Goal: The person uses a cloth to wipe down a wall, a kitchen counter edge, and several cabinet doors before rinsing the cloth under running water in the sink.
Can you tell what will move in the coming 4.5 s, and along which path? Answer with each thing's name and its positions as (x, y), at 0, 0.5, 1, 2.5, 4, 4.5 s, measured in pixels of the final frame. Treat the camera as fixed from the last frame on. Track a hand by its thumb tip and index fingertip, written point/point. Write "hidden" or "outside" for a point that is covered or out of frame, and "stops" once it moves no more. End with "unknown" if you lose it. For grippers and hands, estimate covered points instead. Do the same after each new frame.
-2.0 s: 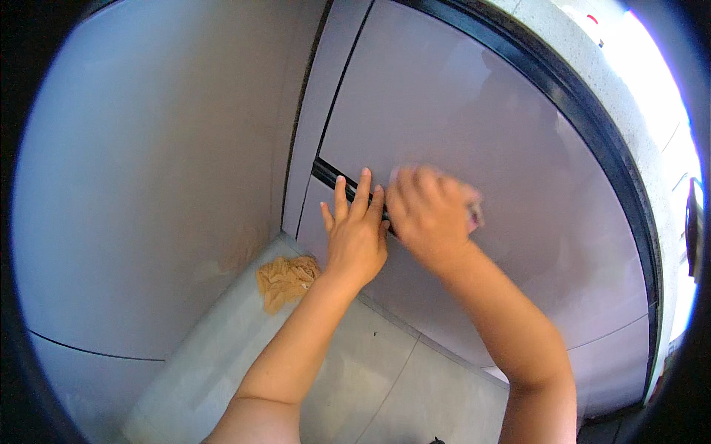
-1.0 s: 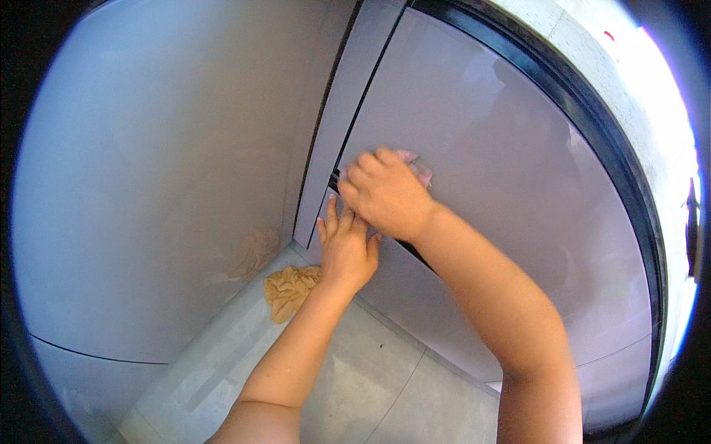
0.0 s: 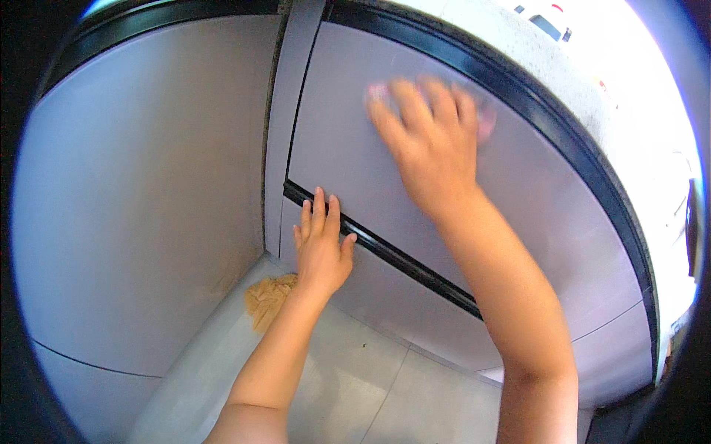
pink and gray cloth: (433, 111) (467, 175) (457, 275) (365, 231) (460, 278) (480, 292)
left hand: (348, 236)/(332, 198) (360, 254)/(355, 211) (353, 264)/(350, 223) (316, 243)/(308, 220) (342, 254)/(343, 223) (421, 294)/(446, 269)
right hand: (390, 143)/(382, 111) (429, 203)/(430, 177) (426, 292)/(424, 275) (335, 235)/(335, 214) (435, 292)/(431, 269) (457, 308)/(457, 290)

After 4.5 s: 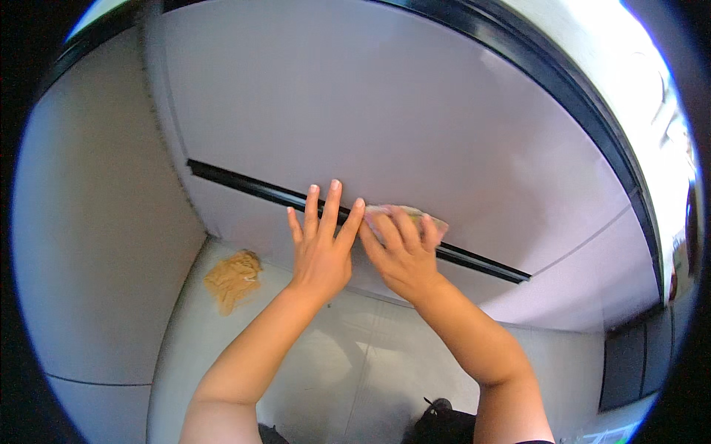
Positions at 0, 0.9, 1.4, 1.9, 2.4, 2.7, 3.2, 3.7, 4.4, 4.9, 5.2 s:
pink and gray cloth: (407, 222) (513, 269) (489, 264) (531, 259) (555, 206) (497, 237) (454, 206) (406, 174) (334, 191) (294, 182) (297, 167)
right hand: (384, 246)/(374, 225) (495, 283)/(499, 266) (471, 278)/(475, 259) (525, 274)/(537, 252) (544, 221)/(554, 196) (514, 242)/(517, 222) (454, 216)/(449, 201) (392, 197)/(388, 178) (319, 215)/(307, 194) (290, 227)/(296, 170) (314, 161)/(316, 124)

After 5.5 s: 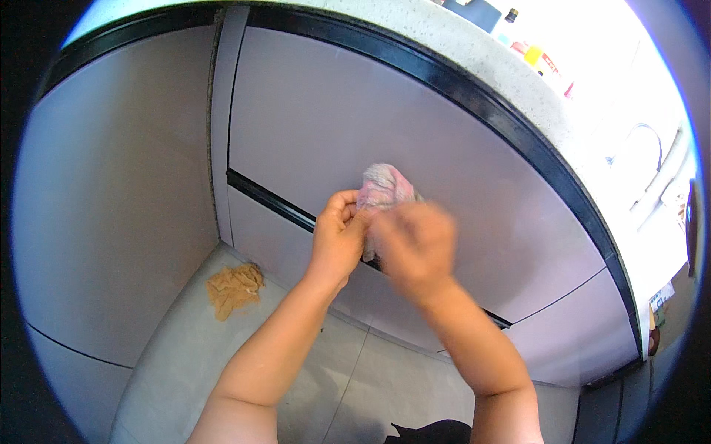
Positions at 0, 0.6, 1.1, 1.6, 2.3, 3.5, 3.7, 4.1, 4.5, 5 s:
pink and gray cloth: (386, 194) (353, 193) (334, 215) (288, 179) (270, 191) (295, 297) (294, 309) (302, 318) (370, 331) (643, 225)
tan cloth: (234, 289) (234, 289) (234, 289) (234, 289) (234, 289) (238, 284) (236, 284) (235, 286) (324, 357) (636, 283)
left hand: (369, 206)/(369, 198) (340, 232)/(323, 192) (318, 240)/(304, 200) (291, 248)/(293, 210) (296, 266)/(303, 240) (245, 289)/(240, 269) (248, 296)/(245, 270) (236, 298)/(239, 292) (312, 360)/(319, 344) (631, 281)/(630, 258)
right hand: (396, 227)/(394, 208) (363, 226)/(352, 203) (343, 239)/(329, 219) (302, 201)/(290, 184) (280, 226)/(272, 212) (303, 312)/(292, 296) (299, 321)/(290, 304) (309, 326)/(297, 312) (394, 345)/(377, 328) (651, 259)/(654, 224)

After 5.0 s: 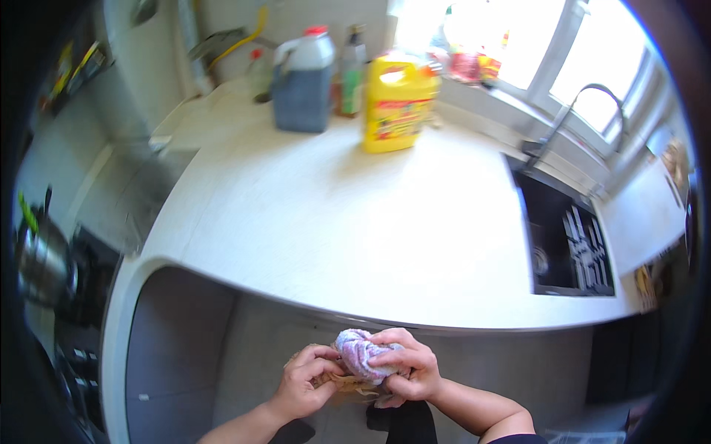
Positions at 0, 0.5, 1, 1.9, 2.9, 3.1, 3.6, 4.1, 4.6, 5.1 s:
pink and gray cloth: (367, 356) (572, 338) (566, 278) (542, 242) (543, 252) (548, 252) (542, 251) (545, 242) (539, 252) (537, 256)
tan cloth: (347, 384) (488, 212) (455, 199) stops
left hand: (336, 383)/(339, 372) (477, 216)/(479, 198) (502, 241)/(506, 211) (544, 216)/(533, 226) (533, 245)/(533, 246) (543, 246)/(538, 242) (538, 235)/(535, 239) (540, 222)/(540, 230) (535, 233)/(535, 238) (537, 231)/(533, 243)
right hand: (392, 373)/(374, 362) (576, 340)/(582, 316) (573, 276)/(574, 263) (542, 232)/(541, 228) (552, 251)/(548, 250) (558, 245)/(547, 247) (544, 239)/(544, 241) (549, 234)/(544, 235) (543, 233)/(532, 242) (540, 239)/(529, 247)

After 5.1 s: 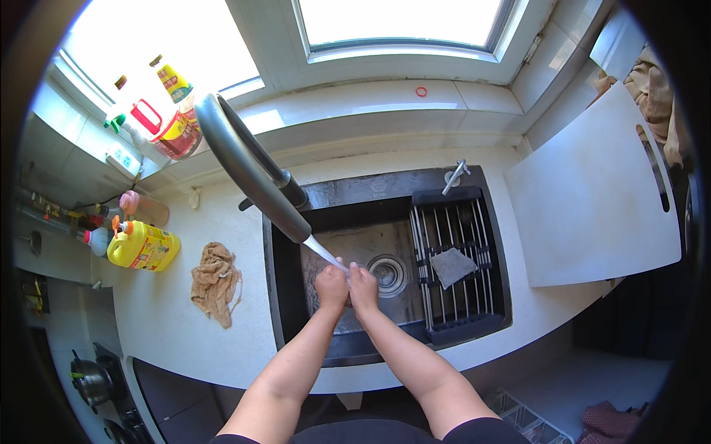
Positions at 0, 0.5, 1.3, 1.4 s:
left hand: (339, 260)/(341, 272) (316, 250)/(294, 238) (338, 281)/(353, 282) (340, 288)/(356, 286)
right hand: (352, 263)/(347, 271) (345, 271)/(353, 264) (343, 289)/(341, 260) (343, 291)/(340, 261)

